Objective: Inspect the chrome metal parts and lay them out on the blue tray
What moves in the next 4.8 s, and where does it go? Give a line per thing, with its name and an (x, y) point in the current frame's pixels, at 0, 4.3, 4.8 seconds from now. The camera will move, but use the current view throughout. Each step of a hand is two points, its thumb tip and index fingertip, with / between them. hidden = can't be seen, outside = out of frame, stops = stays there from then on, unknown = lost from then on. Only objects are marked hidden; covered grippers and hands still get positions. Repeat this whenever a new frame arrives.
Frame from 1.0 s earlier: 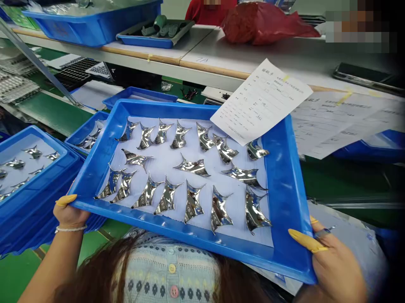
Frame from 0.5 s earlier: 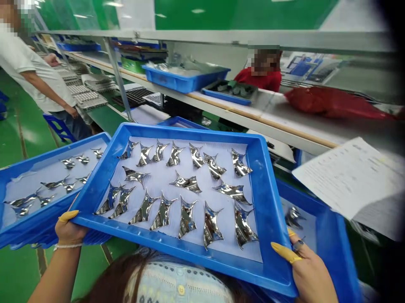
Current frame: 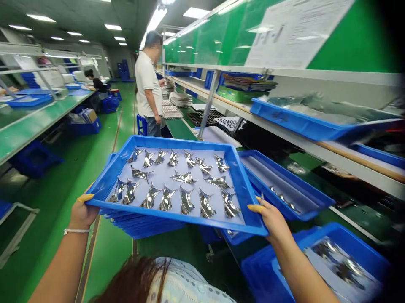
blue tray of chrome parts: (177, 183) (231, 191) hidden
blue tray of chrome parts: (335, 269) (335, 269) outside
left hand: (97, 193)/(99, 179) outside (312, 260)/(300, 233)

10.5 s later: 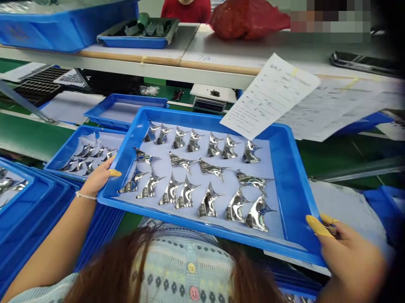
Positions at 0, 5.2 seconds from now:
blue tray of chrome parts: (202, 177) (215, 176)
curved chrome metal part: (180, 139) (115, 133)
left hand: (124, 174)/(125, 158) (109, 135)/(128, 145)
right hand: (311, 219)/(310, 219) (137, 149)/(144, 159)

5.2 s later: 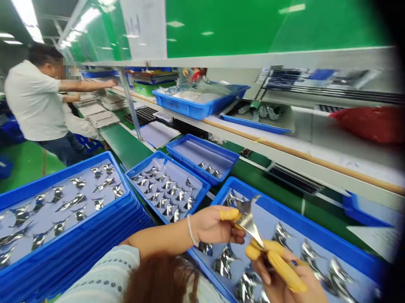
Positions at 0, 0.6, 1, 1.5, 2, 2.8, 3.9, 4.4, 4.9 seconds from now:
curved chrome metal part: (248, 221) (253, 231) (265, 243) (268, 248) (264, 244) (268, 246) (218, 187) (183, 164) (191, 173)
left hand: (238, 217)/(244, 229) (246, 224)/(246, 233) (255, 237)/(252, 241) (254, 235)/(252, 241) (256, 234)/(251, 239) (264, 252)/(255, 253) (208, 195)/(209, 194) (190, 166)/(191, 163) (193, 170)/(191, 170)
right hand: (275, 259)/(269, 268) (281, 271)/(265, 270) unknown

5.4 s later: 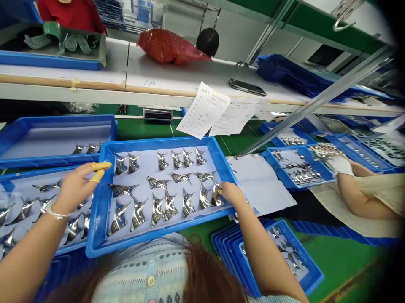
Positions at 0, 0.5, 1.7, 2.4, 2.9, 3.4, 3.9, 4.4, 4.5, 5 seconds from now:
curved chrome metal part: (217, 195) (217, 200) (193, 201) (197, 204) (207, 219) (219, 202) (224, 194) stops
left hand: (102, 172)/(107, 166) (200, 202)/(202, 196) (192, 209)/(190, 205) (194, 220)/(190, 217) (211, 229)/(202, 224) (183, 215)/(185, 206) (183, 213)/(184, 207) stops
right hand: (218, 188)/(221, 189) (203, 180)/(197, 177) (203, 211)/(202, 216) (202, 224)/(199, 226) (218, 215)/(213, 207) unknown

